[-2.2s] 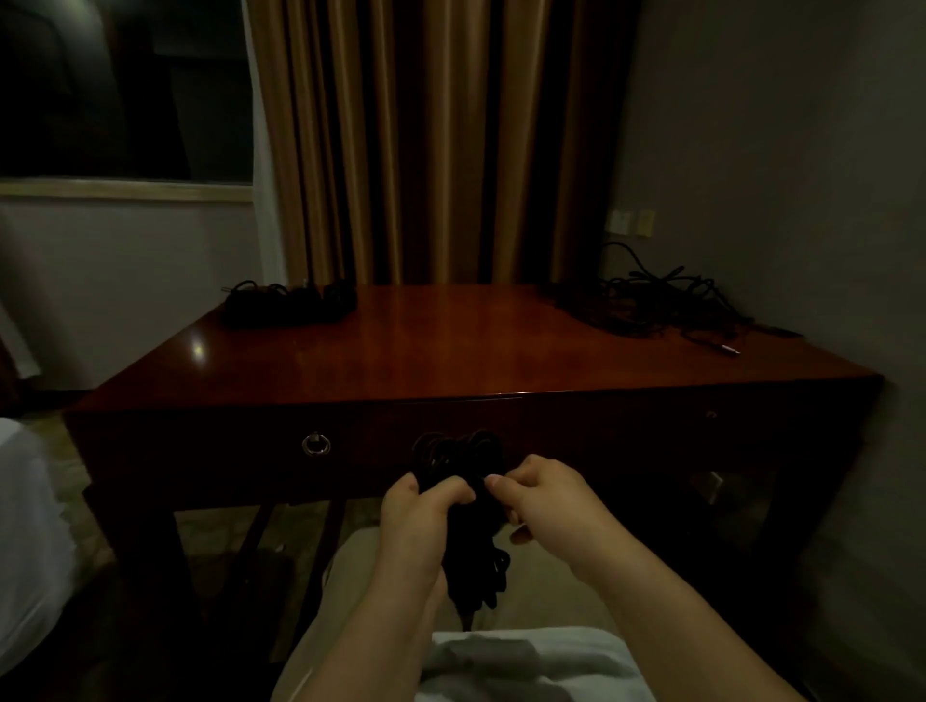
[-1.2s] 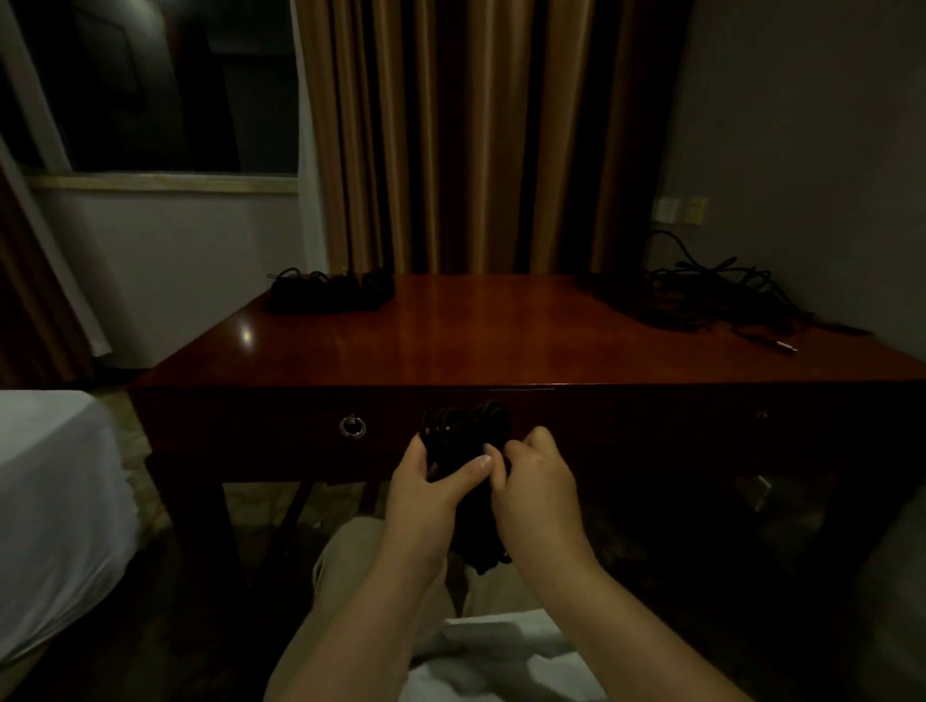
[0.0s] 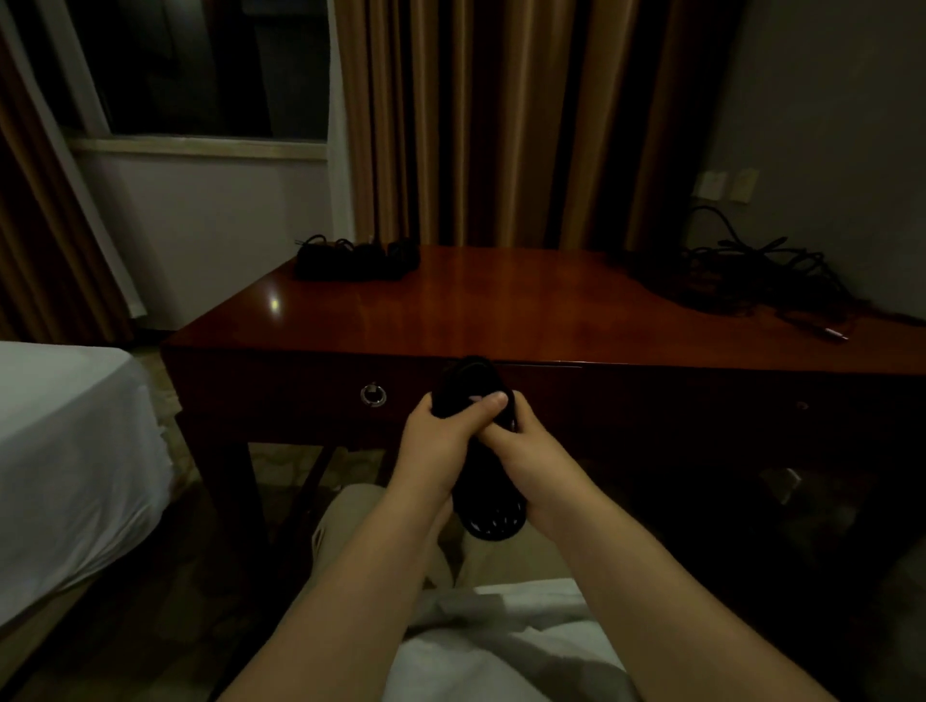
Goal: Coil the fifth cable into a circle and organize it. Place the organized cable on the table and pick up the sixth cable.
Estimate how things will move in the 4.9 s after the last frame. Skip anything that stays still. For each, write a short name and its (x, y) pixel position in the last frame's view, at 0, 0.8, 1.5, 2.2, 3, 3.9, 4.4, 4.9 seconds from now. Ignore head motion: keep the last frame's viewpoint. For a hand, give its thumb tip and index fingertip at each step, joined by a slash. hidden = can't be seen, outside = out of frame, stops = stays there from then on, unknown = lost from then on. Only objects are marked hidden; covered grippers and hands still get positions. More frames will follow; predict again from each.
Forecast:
black coiled cable bundle: (480, 452) (460, 296) (429, 261) stops
black cable with silver plugs: (680, 282) (680, 282) hidden hidden (658, 274) (605, 273) (594, 272) (575, 256)
left hand: (503, 396)/(482, 386) (446, 255)/(443, 261) (402, 251)/(399, 238) (401, 262)/(404, 245) (574, 312)/(585, 290) (522, 276)/(501, 272) (527, 282)/(514, 282) (483, 248)/(498, 251)
right hand: (457, 410)/(463, 388) (455, 305)/(453, 307) (419, 260)/(432, 249) (448, 273)/(457, 258) (681, 299)/(692, 298) (587, 258)/(578, 259) (537, 275)/(539, 284) (516, 271)/(520, 289)

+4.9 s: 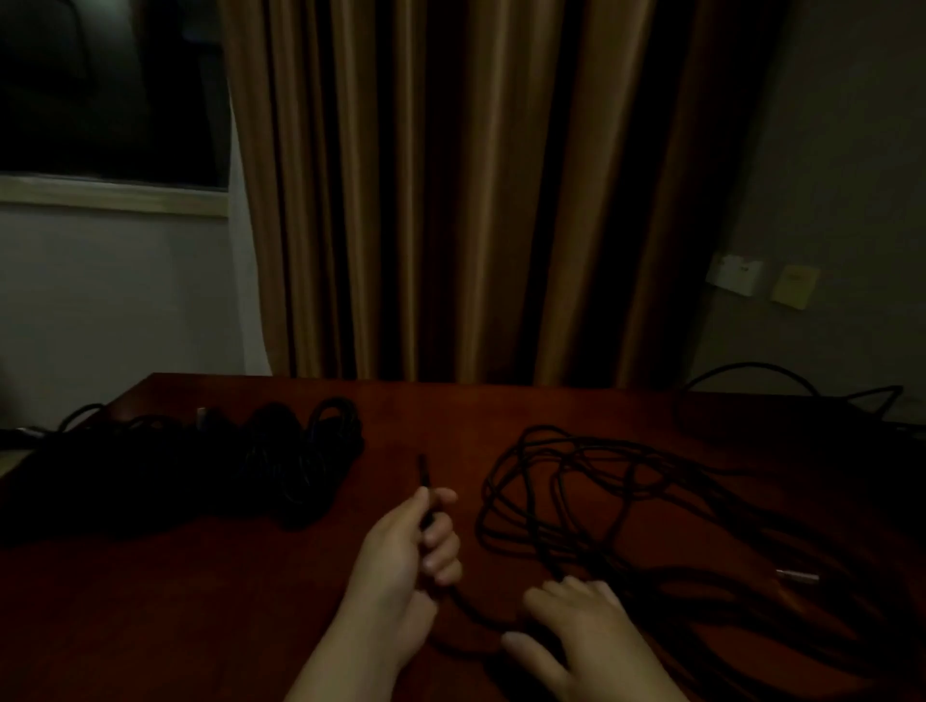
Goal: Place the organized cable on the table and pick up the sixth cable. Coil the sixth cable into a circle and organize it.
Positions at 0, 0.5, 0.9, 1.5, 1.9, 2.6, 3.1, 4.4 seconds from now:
black cable with silver plugs: (644, 547) (648, 571) (711, 661) hidden hidden hidden hidden hidden
left hand: (423, 482)/(457, 497) (443, 530)/(465, 573) outside unknown
right hand: (505, 642)/(509, 619) (495, 647)/(506, 669) outside unknown

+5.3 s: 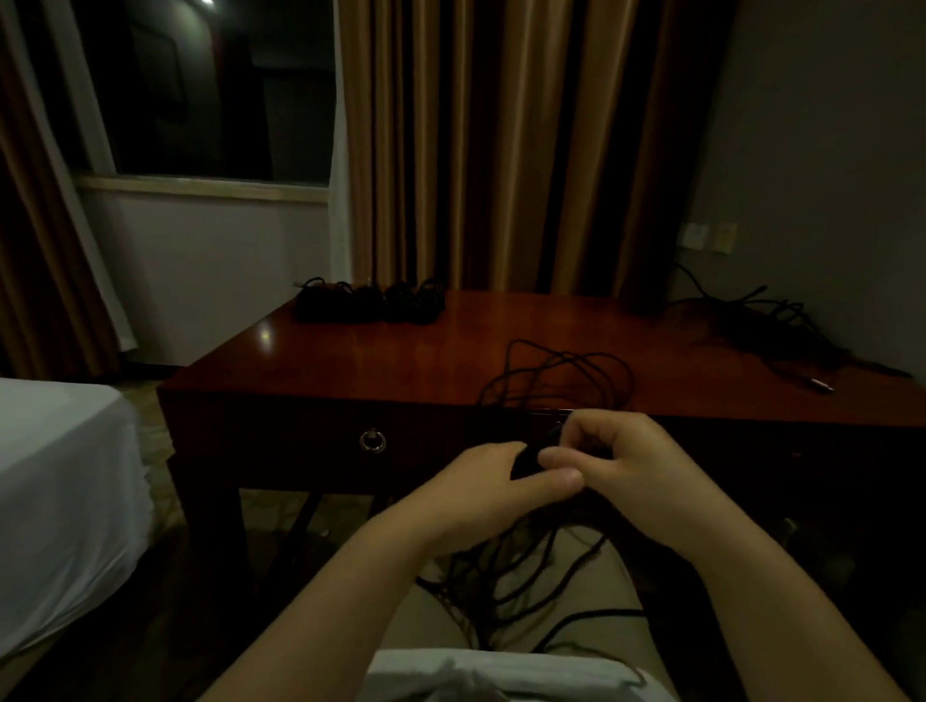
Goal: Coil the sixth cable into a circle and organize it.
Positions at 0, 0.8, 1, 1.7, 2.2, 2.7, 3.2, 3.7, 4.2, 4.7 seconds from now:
black cable with silver plugs: (518, 485) (504, 453) (496, 451) (458, 409) (494, 483) (489, 464) (471, 425) (483, 426) (489, 509) (483, 483)
left hand: (587, 482)/(552, 484) (542, 438)/(557, 435) (527, 418)/(553, 423) (497, 372)/(455, 383) (508, 508)/(509, 495) (513, 490)/(556, 451) (503, 400)/(514, 416) (516, 398)/(475, 409) (501, 533)/(497, 528) (523, 492)/(539, 476)
right hand: (530, 446)/(561, 473) (544, 425)/(524, 464) (530, 433)/(502, 459) (491, 509)/(504, 544) (526, 416)/(558, 448) (582, 372)/(575, 420) (507, 453)/(490, 486) (493, 476)/(501, 500) (540, 424)/(566, 440) (549, 380)/(545, 430)

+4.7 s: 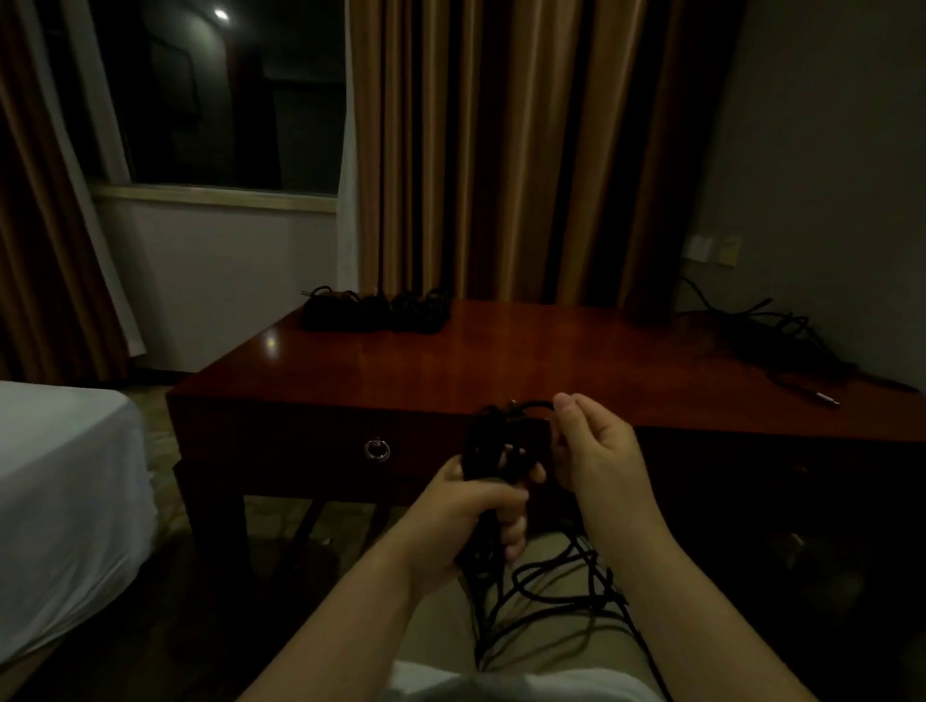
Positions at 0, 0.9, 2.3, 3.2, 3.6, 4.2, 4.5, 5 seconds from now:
black cable with silver plugs: (489, 492) (436, 385) (402, 370) (414, 438) (459, 451) (393, 386) (378, 364) (387, 377)
left hand: (529, 501)/(545, 486) (446, 368)/(434, 349) (427, 344)/(432, 363) (446, 460)/(470, 435) (496, 460)/(522, 421) (406, 356)/(413, 361) (396, 335)/(401, 346) (404, 340)/(416, 364)
right hand: (555, 391)/(551, 441) (464, 528)/(474, 551) (444, 522)/(457, 555) (574, 456)/(576, 496) (518, 449)/(522, 497) (458, 554)/(454, 552) (480, 519)/(494, 476) (492, 525)/(489, 569)

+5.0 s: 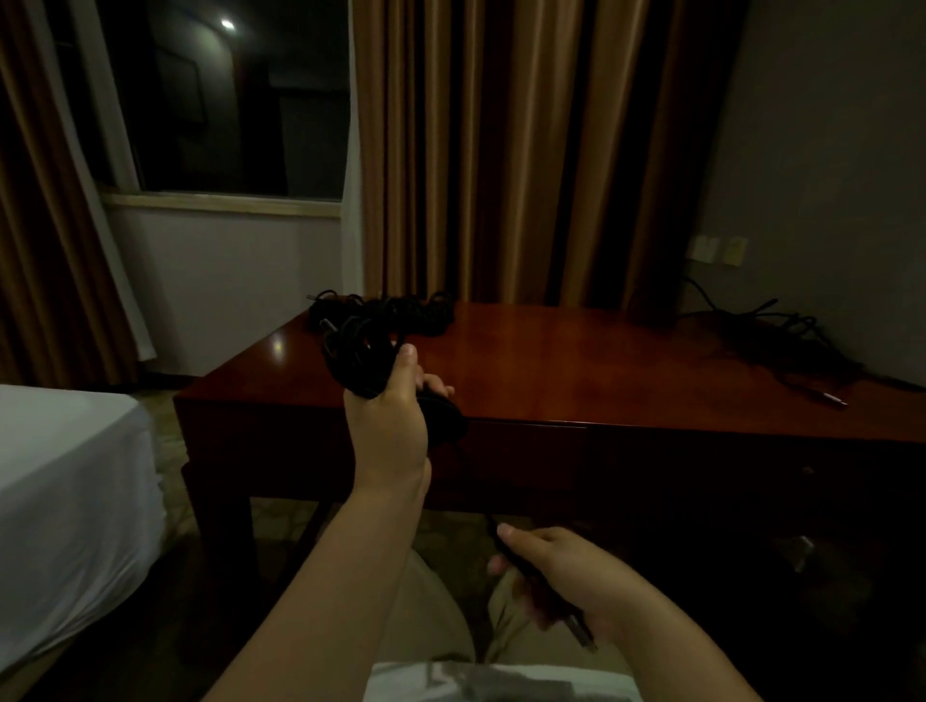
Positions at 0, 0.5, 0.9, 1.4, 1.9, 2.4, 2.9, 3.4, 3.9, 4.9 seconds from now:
black cable with silver plugs: (388, 379) (382, 379) (424, 374) (491, 482) (477, 458) (417, 378) (468, 463) (451, 429) (472, 460) (500, 496)
left hand: (404, 342)/(416, 366) (406, 344)/(410, 359) (418, 378)/(412, 355) (568, 445)/(552, 461) (512, 458)/(543, 411) (456, 352)/(460, 352) (518, 417)/(501, 432) (482, 428)/(517, 414) (501, 456)/(514, 443) (563, 459)/(555, 464)
right hand: (494, 526)/(491, 570) (471, 479)/(480, 445) (450, 493)/(451, 493) (527, 374)/(538, 408) (515, 412)/(492, 447) (481, 500)/(483, 549) (522, 449)/(539, 473) (543, 447)/(540, 490) (519, 448)/(515, 475) (544, 398)/(556, 430)

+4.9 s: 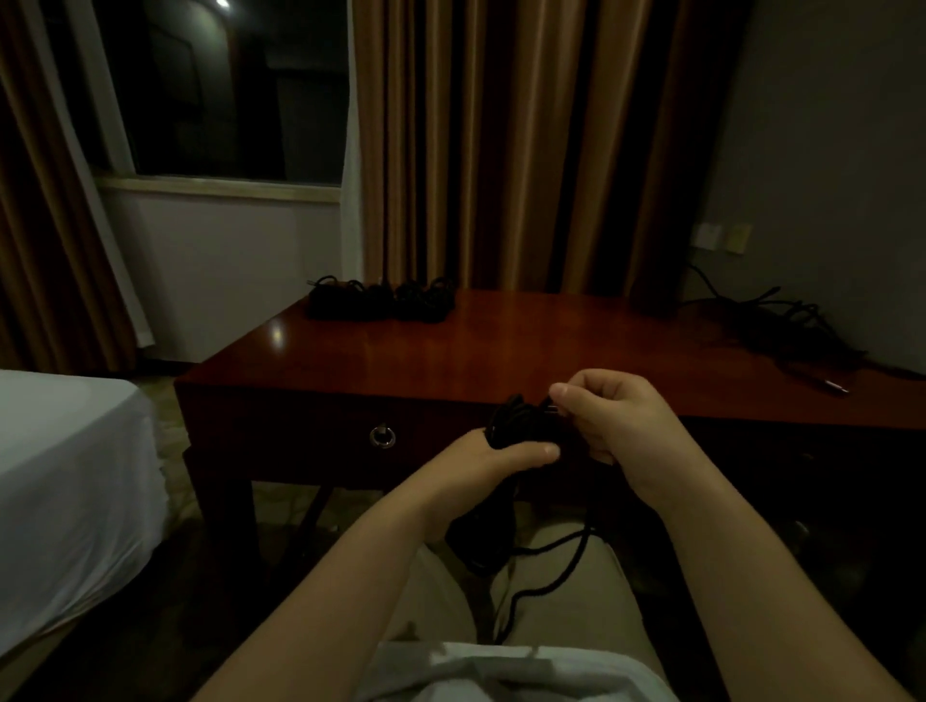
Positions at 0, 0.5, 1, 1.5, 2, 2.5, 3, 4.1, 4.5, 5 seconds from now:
black cable with silver plugs: (502, 478) (464, 422) (480, 426) (392, 357) (495, 516) (521, 511) (553, 512) (484, 453) (413, 381) (498, 462)
left hand: (566, 441)/(558, 447) (491, 406)/(532, 375) (501, 418)/(528, 408) (402, 346)/(402, 330) (531, 422)/(540, 468) (544, 515)/(559, 492) (585, 546)/(588, 514) (522, 467)/(539, 441) (448, 366)/(453, 375) (536, 412)/(517, 470)
right hand: (547, 381)/(559, 413) (532, 414)/(520, 459) (519, 438)/(502, 469) (486, 505)/(486, 551) (570, 401)/(570, 436) (538, 417)/(538, 379) (546, 415)/(551, 450) (513, 464)/(495, 487) (484, 503)/(480, 547) (537, 412)/(551, 451)

